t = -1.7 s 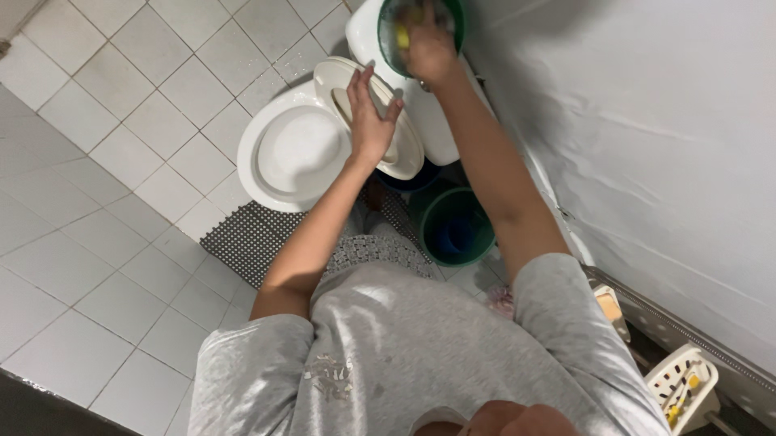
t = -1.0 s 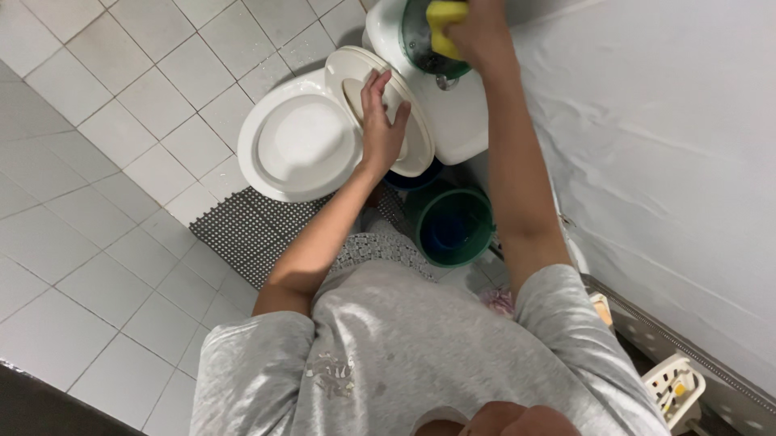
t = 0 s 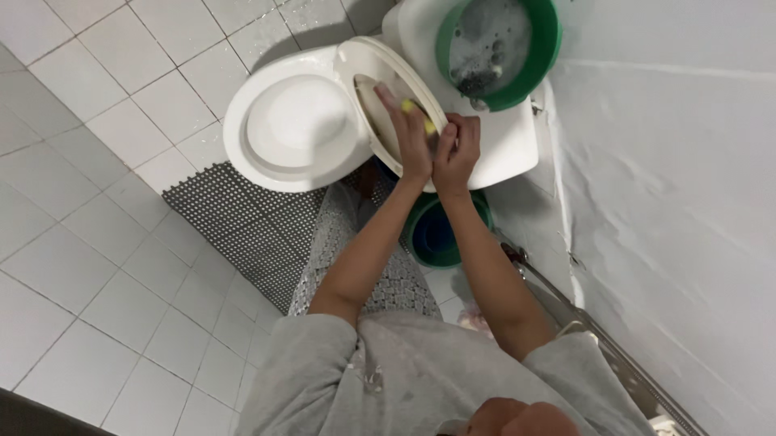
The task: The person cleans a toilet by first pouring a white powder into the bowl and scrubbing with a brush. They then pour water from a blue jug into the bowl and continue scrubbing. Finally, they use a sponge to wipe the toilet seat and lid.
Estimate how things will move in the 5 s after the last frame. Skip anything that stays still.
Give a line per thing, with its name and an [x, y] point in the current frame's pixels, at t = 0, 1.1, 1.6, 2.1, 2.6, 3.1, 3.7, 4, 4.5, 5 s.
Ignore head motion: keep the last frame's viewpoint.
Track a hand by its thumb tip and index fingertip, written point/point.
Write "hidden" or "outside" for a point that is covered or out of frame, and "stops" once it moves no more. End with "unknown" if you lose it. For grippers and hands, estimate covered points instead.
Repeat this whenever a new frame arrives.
yellow and green sponge: [418, 117] [351, 61] [333, 70] [330, 67] [391, 45] [426, 105] [418, 161] [394, 157] [373, 133] [366, 122]
cream toilet seat ring: [388, 114] [388, 109] [386, 104] [386, 103] [395, 108] [385, 106] [385, 106] [402, 111] [407, 120] [401, 105]
cream toilet lid: [398, 105] [398, 102] [395, 97] [395, 96] [405, 101] [392, 103] [392, 103] [409, 106] [412, 115] [405, 100]
left hand: [413, 112]/[380, 89] [362, 54]/[356, 56] [335, 56]/[334, 62] [328, 60]/[330, 60] [390, 59]/[373, 40] [418, 130]/[404, 109] [412, 161]/[409, 155] [403, 158]/[397, 157] [378, 134]/[369, 132] [375, 140]/[370, 137]
right hand: [451, 123]/[446, 118] [447, 119]/[445, 112] [450, 115]/[447, 110] [455, 114]/[450, 109] [467, 125]/[455, 115] [495, 132]/[484, 114] [487, 138]/[469, 123] [462, 139]/[450, 125] [462, 149]/[454, 133] [456, 142]/[448, 124]

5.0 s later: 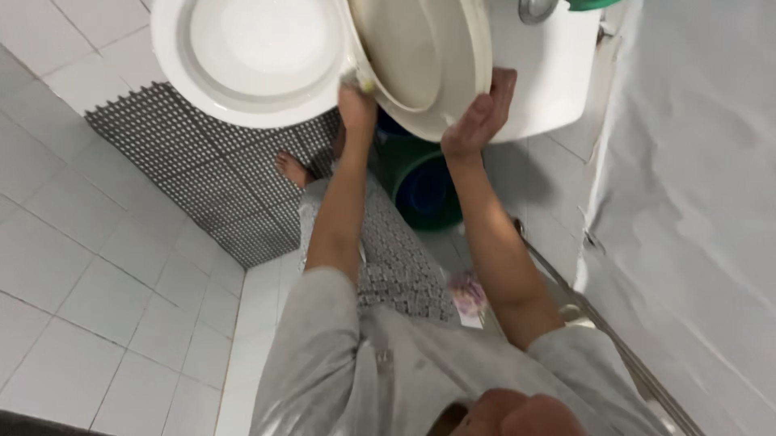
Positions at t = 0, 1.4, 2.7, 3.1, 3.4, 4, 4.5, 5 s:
yellow and green sponge: [361, 82] [375, 49] [247, 97] [231, 87] [348, 46] outside [660, 46] [609, 104]
cream toilet seat ring: [410, 51] [411, 45] [321, 53] [315, 21] [297, 40] stops
cream toilet lid: [415, 46] [417, 45] [473, 9] stops
left hand: [371, 106]/[365, 103] [368, 61]/[368, 48] [229, 107]/[231, 93] [222, 92]/[221, 89] [318, 63]/[318, 51] [275, 61]/[276, 46] outside outside
right hand: [483, 109]/[472, 85] [476, 106]/[468, 84] [290, 134]/[298, 95] [265, 84]/[267, 54] [349, 31]/[351, 12] outside outside outside

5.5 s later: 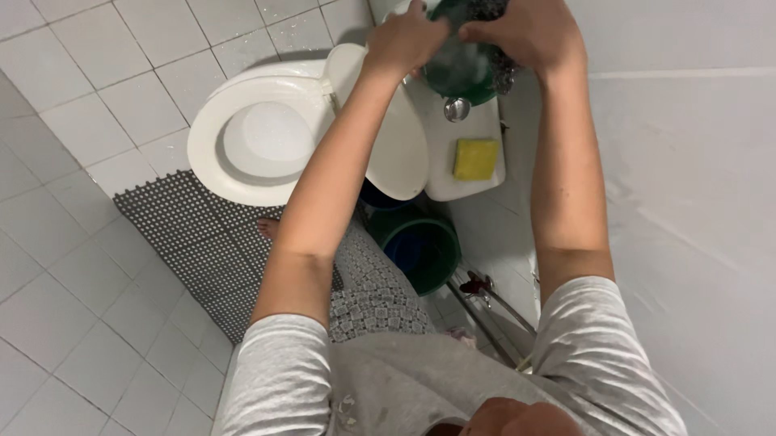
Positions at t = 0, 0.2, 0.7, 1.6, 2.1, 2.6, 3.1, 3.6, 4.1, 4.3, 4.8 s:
cream toilet seat ring: [261, 139] [261, 139] [245, 136] [236, 125] [233, 136] [228, 150] [246, 173] stops
dark scouring pad: [497, 42] [479, 60] [290, 78] [289, 58] [288, 70] [331, 92] [242, 165] [207, 132] [303, 90] [340, 73] [369, 139]
left hand: [441, 30]/[419, 3] [410, 16]/outside [219, 177]/[176, 174] [227, 160]/[189, 142] [236, 161]/[197, 145] [243, 165]/[203, 148] [222, 158]/[195, 146] [189, 177]/[185, 169] [224, 143]/[206, 137] [243, 149]/[230, 137] [355, 149]/[356, 132]
right hand: [467, 31]/[495, 18] [456, 37]/[470, 19] [269, 77]/[280, 58] [264, 35]/[266, 44] [273, 80]/[276, 58] [325, 98]/[327, 78] [245, 184]/[246, 165] [212, 149]/[197, 146] unknown

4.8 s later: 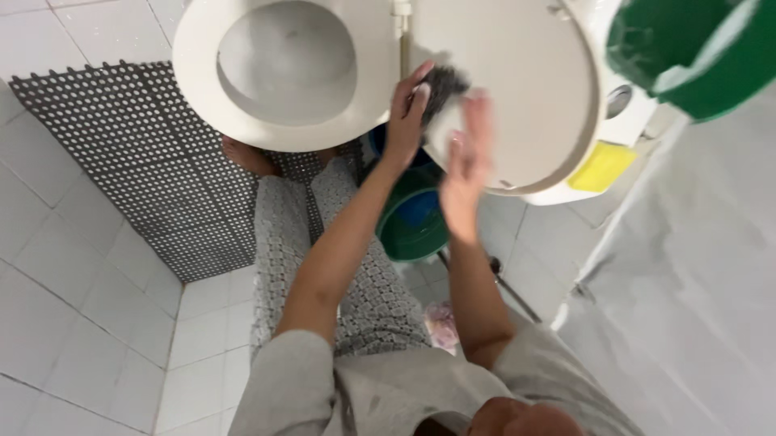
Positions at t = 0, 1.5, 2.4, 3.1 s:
cream toilet lid: [507, 85] [463, 97] [466, 84] [461, 85]
dark scouring pad: [441, 88] [382, 118] [502, 88] [436, 180]
left hand: [429, 95]/[432, 72] [394, 113]/[384, 104] [504, 124]/[493, 81] [423, 190]/[420, 167]
right hand: [460, 136]/[470, 106] [534, 148]/[521, 133] [564, 165]/[564, 112] [555, 159]/[531, 125]

